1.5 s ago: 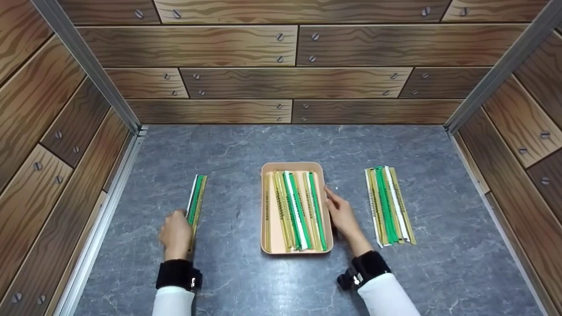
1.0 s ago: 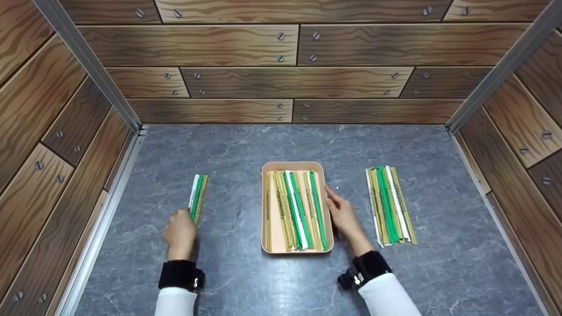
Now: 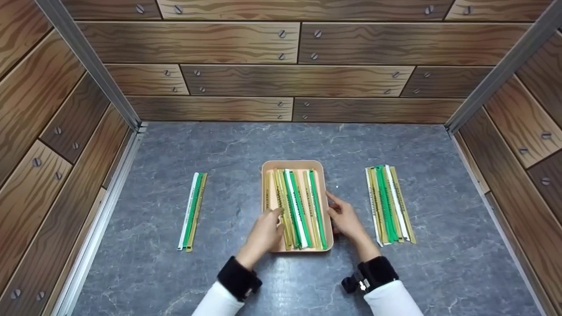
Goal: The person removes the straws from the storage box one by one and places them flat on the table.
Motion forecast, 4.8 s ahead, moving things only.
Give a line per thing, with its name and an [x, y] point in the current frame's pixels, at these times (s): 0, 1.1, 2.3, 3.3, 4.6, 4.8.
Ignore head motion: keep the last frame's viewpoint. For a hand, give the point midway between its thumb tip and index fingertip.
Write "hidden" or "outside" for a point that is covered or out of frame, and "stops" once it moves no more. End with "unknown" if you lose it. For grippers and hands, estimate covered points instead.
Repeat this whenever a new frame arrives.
tan wrapped straw: [281, 206] [280, 206] [226, 193] [184, 209] stops
left hand: [291, 219] [290, 223] [230, 210] [192, 216] [263, 207] [285, 207]

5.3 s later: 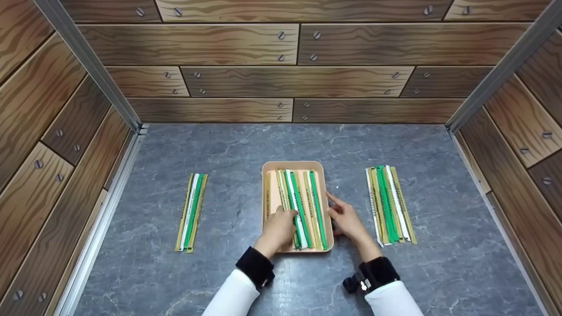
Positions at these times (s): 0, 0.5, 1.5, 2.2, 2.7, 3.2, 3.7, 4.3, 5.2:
tan wrapped straw: [284, 205] [279, 203] [278, 202] [278, 202] [279, 200] [272, 198] [231, 193] [184, 208] [178, 204]
left hand: [302, 221] [297, 223] [292, 223] [288, 217] [286, 213] [278, 210] [240, 205] [191, 218] [193, 217]

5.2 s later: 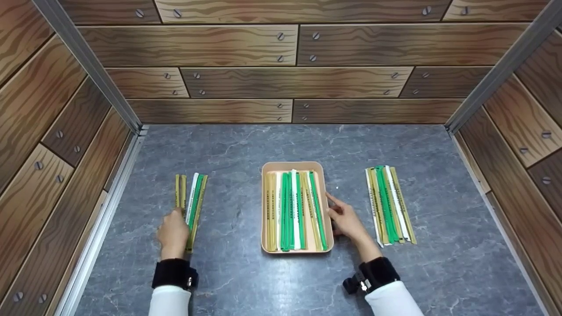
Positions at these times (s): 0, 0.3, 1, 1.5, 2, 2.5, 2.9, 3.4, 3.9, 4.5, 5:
green wrapped straw: [284, 211] [284, 211] [284, 211] [284, 211] [284, 211] [285, 206] [285, 206] [285, 204] [280, 202] [226, 192] [189, 203]
left hand: [193, 218] [190, 221] [205, 216] [273, 209] [293, 221] [296, 224] [294, 222] [293, 222] [286, 215] [235, 208] [201, 213]

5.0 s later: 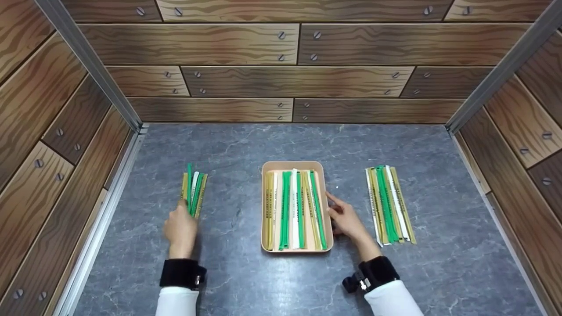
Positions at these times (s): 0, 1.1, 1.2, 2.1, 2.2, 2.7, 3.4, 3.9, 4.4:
green wrapped straw: [284, 211] [284, 211] [284, 211] [284, 211] [284, 211] [280, 205] [280, 196] [241, 186] [197, 197]
left hand: [200, 211] [203, 217] [213, 216] [290, 223] [290, 223] [290, 225] [286, 213] [246, 208] [204, 215]

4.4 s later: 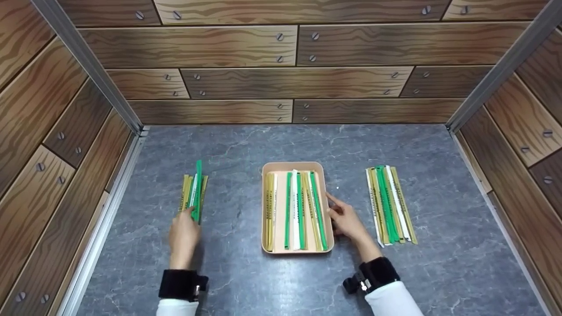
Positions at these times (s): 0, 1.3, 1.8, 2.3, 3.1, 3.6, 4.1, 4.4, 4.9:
green wrapped straw: [198, 198] [193, 212] stops
white wrapped straw: [296, 209] [296, 209] [296, 209] [296, 206] [292, 206] [290, 206] [282, 202] [267, 193] [226, 193]
left hand: [205, 217] [239, 213] [303, 220] [310, 223] [297, 227] [297, 225] [294, 218] [277, 210] [231, 210]

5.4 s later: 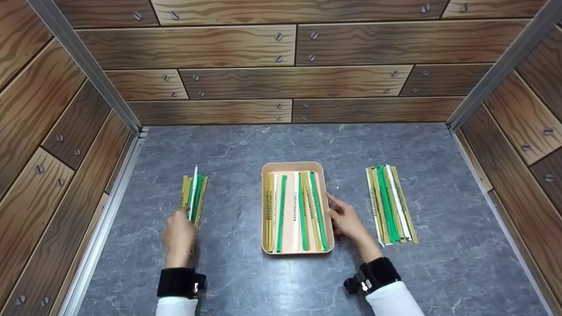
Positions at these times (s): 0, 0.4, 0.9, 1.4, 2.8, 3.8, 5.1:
green wrapped straw: [282, 213] [282, 213] [282, 213] [282, 213] [282, 211] [273, 199] [178, 209]
left hand: [200, 216] [193, 218] [196, 220] [249, 213] [293, 227] [280, 213] [187, 220]

